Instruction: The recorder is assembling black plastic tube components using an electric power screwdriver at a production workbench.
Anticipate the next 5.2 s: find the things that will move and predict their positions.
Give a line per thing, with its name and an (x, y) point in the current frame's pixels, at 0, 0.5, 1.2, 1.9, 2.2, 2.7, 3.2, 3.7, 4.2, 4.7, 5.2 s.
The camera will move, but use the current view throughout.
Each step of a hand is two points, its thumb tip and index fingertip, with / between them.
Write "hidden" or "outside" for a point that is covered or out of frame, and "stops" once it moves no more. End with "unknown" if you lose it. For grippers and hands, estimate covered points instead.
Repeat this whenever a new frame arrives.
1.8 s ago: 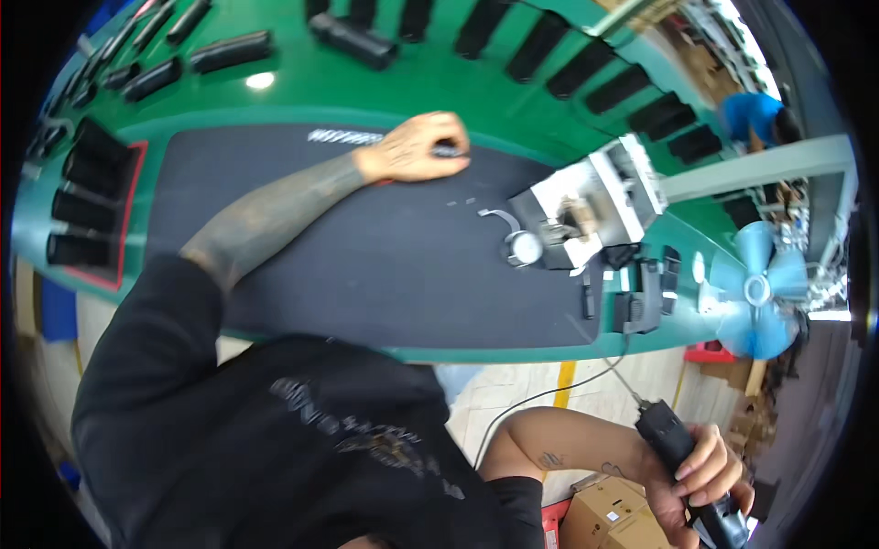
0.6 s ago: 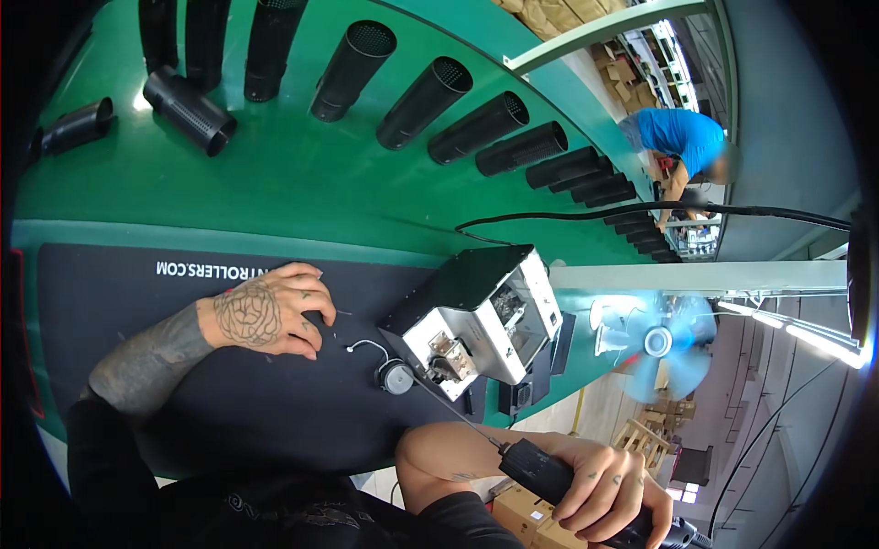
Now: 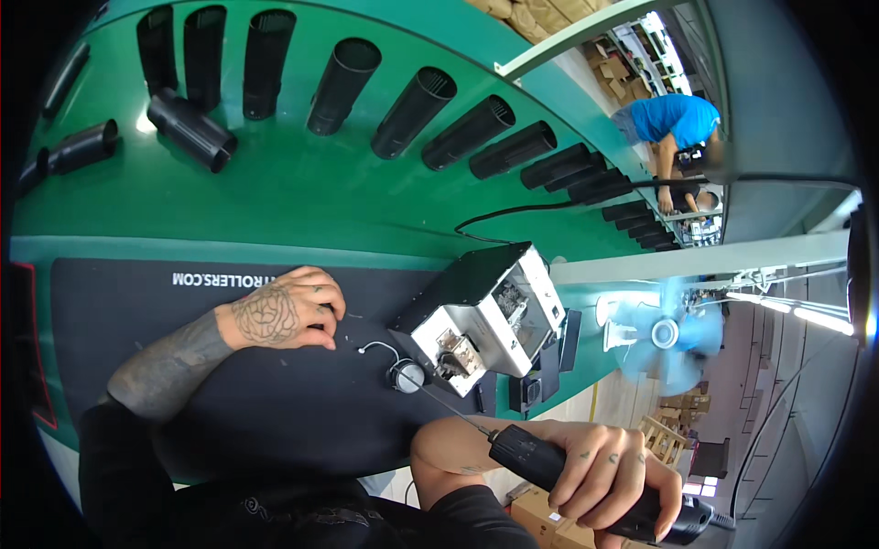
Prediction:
black electric screwdriver: (591, 480) outside outside (584, 522) (581, 518) (581, 512) (617, 516) (619, 515) (590, 518) (574, 469) (568, 456)
black perforated plastic tube: (203, 58) (203, 58) (203, 58) (203, 58) (203, 58) (203, 58) (186, 40) (239, 128) (390, 316) (385, 325) (383, 307)
left hand: (332, 353)/(323, 336) (352, 311)/(345, 300) (356, 351)/(357, 340) (358, 387)/(372, 379) (354, 400)/(368, 394) (250, 110)/(222, 68) (201, 69)/(169, 55) (294, 194)/(292, 139) (368, 327)/(394, 285) (370, 339)/(390, 294) (360, 327)/(386, 279)
right hand: outside/(674, 534) outside outside outside outside/(679, 537) outside outside/(694, 518) outside/(705, 534) outside outside/(687, 493) (597, 531)/(661, 449)

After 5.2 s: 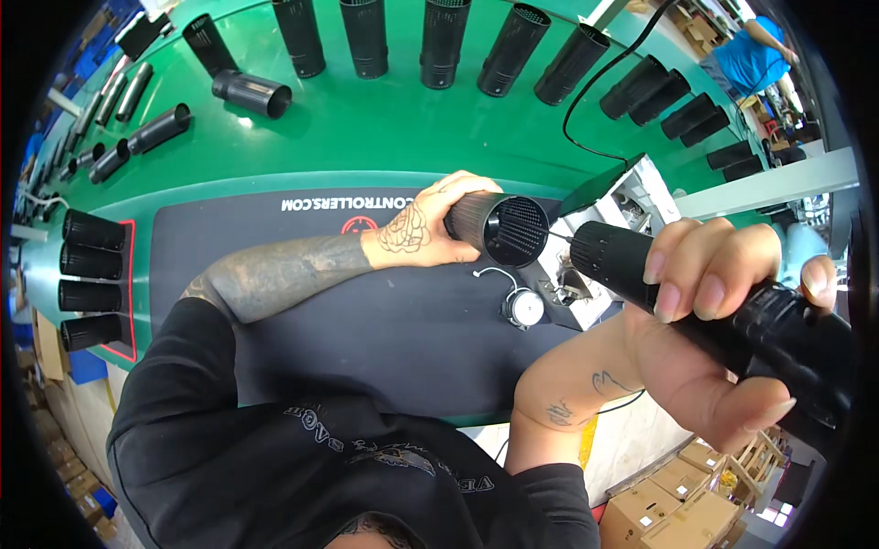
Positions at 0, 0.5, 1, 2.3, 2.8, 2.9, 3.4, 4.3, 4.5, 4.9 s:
black electric screwdriver: (714, 313) (725, 292) (751, 454) (707, 365) (707, 270) (741, 281) (751, 455) (682, 467) (683, 479) (699, 454)
black perforated plastic tube: (497, 226) (501, 219) (481, 206) (488, 230) (496, 207) (479, 208) (480, 201) (456, 189) (472, 197) (481, 204)
left hand: (473, 251)/(499, 192) (480, 251)/(500, 192) (476, 242)/(481, 177) (481, 246)/(481, 190) (481, 233)/(485, 177) (471, 238)/(473, 177) (473, 237)/(471, 175) (467, 233)/(457, 178) (477, 235)/(465, 175) (476, 246)/(474, 183)
right hand: (747, 462)/(827, 277) (739, 360)/(769, 188) unknown

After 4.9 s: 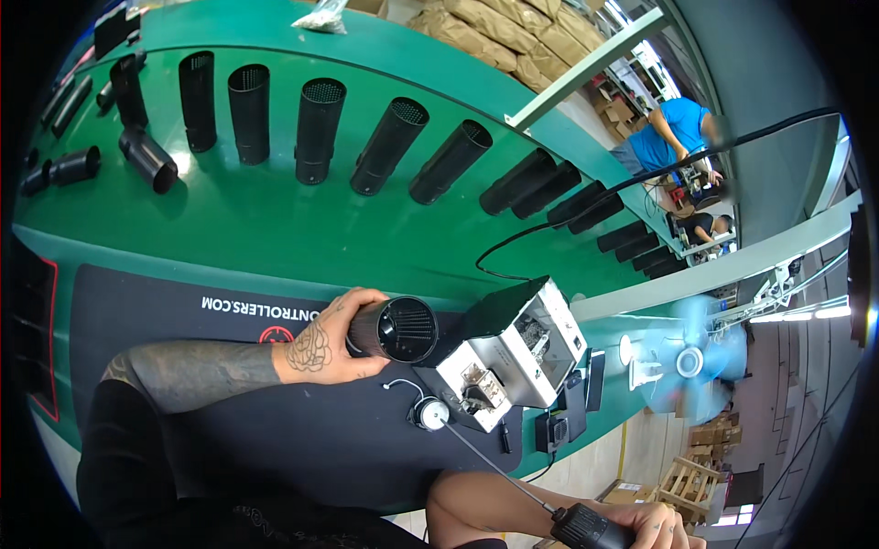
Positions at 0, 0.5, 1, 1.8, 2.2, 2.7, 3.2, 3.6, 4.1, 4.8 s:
black electric screwdriver: (600, 533) (598, 536) (631, 486) (617, 516) (561, 457) (558, 470) (566, 455) (539, 470) (632, 509) (654, 479)
black perforated plastic tube: (393, 331) (384, 365) (394, 351) (389, 364) (388, 361) (387, 357) (389, 356) (389, 345) (390, 323) (389, 360)
right hand: outside outside outside/(704, 482) outside/(720, 532) outside/(659, 440) outside/(650, 460) outside/(655, 436) outside/(601, 467) outside/(717, 525) (724, 508)/(733, 455)

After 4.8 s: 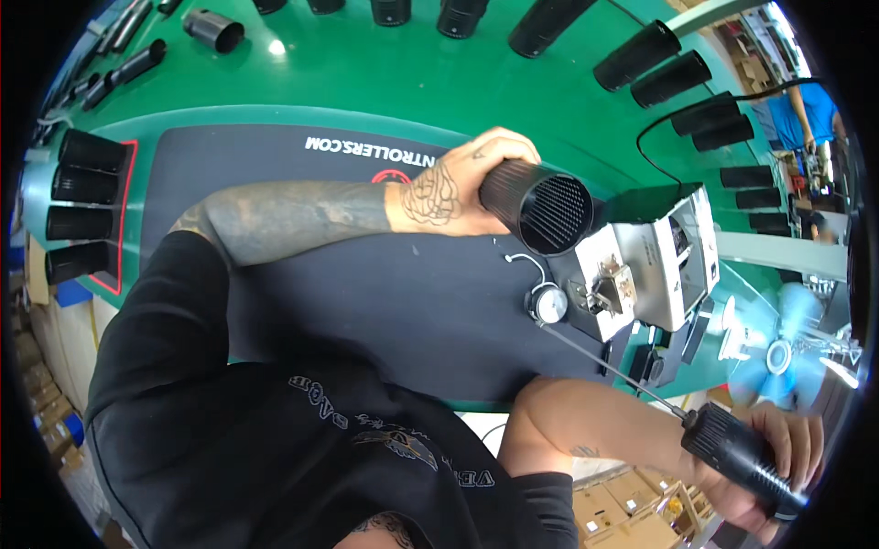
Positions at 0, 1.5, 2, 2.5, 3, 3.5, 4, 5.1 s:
black electric screwdriver: (742, 458) (749, 402) (751, 486) (754, 492) (740, 475) (748, 416) (712, 478) (753, 388)
black perforated plastic tube: (536, 206) (484, 165) (300, 22) stops
black perforated plastic tube: (391, 11) (391, 11) (391, 11) outside (544, 77) (535, 229) (540, 224) (544, 216)
left hand: (521, 221)/(538, 163) (469, 172)/(502, 138) outside outside (516, 144)/(505, 87) (515, 230)/(544, 180) stops

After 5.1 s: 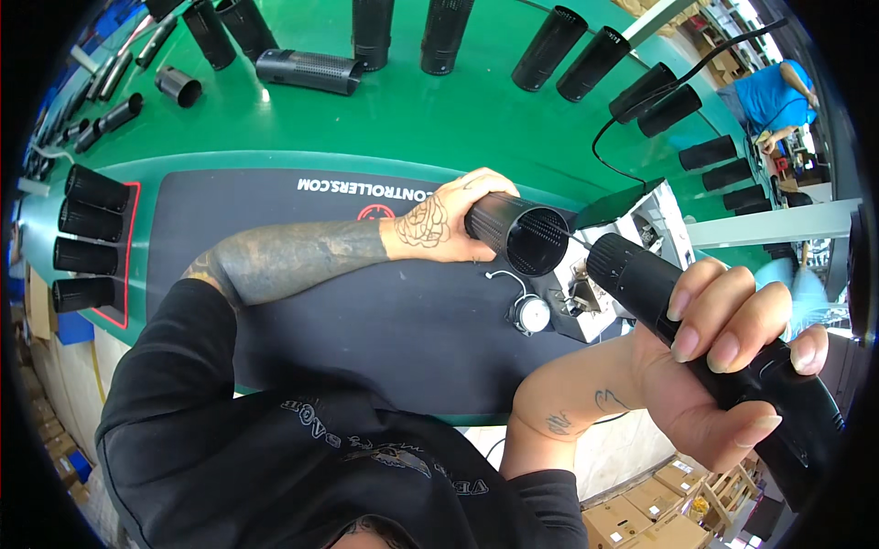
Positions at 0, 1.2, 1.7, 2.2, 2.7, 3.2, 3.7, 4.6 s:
black electric screwdriver: (714, 343) (727, 431) (730, 435) (706, 366) (703, 318) (722, 463) (730, 421) (692, 333)
black perforated plastic tube: (518, 233) (523, 216) (515, 233) (518, 234) (517, 222) (525, 222) (508, 238) (514, 228)
right hand: (748, 456)/(804, 358) (755, 532)/(792, 467) (770, 515)/(803, 447) (761, 490)/(807, 400) (736, 372)/(784, 295) outside/(784, 498) (773, 511)/(808, 431) (709, 445)/(783, 322)

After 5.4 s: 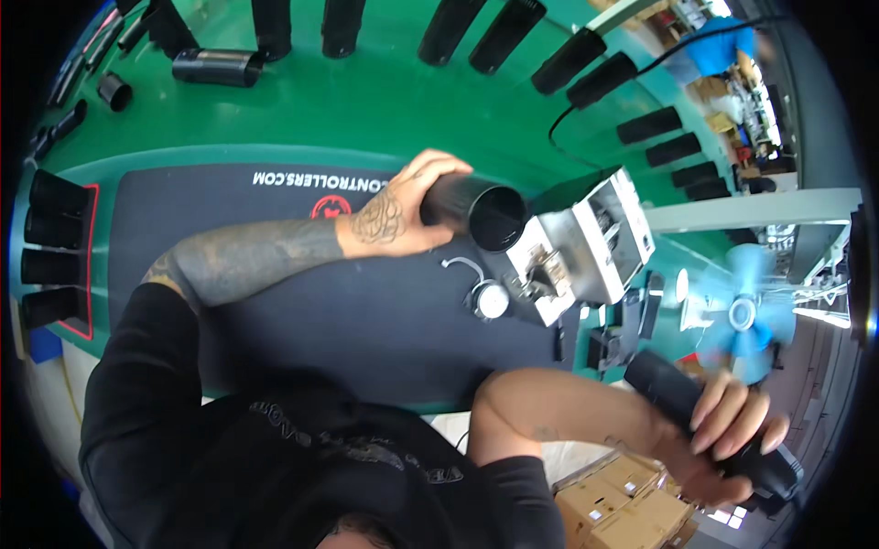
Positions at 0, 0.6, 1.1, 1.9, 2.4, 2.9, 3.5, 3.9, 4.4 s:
black electric screwdriver: (711, 428) (706, 415) (659, 348) (651, 317) (711, 402) (705, 372) (700, 437) (682, 421) (664, 327)
black perforated plastic tube: (475, 211) (464, 229) (457, 220) (450, 202) (293, 117) stops
black perforated plastic tube: (343, 27) (343, 27) (343, 27) (343, 27) (343, 27) (301, 50) (477, 219) (479, 228) (478, 228)
left hand: (448, 226)/(468, 171) (454, 241)/(469, 181) (454, 230)/(463, 177) (448, 222)/(462, 169) (342, 69)/(300, 36) (340, 14)/(311, 2) (458, 228)/(473, 177) (461, 235)/(476, 186) (464, 236)/(477, 184)
right hand: (728, 502)/(766, 440) (752, 483)/(776, 423) (707, 471)/(763, 362) (657, 399)/(734, 282) (762, 479)/(789, 419) (756, 392)/(770, 341) (741, 499)/(751, 468) (728, 535)/(760, 487) (732, 419)/(764, 340)

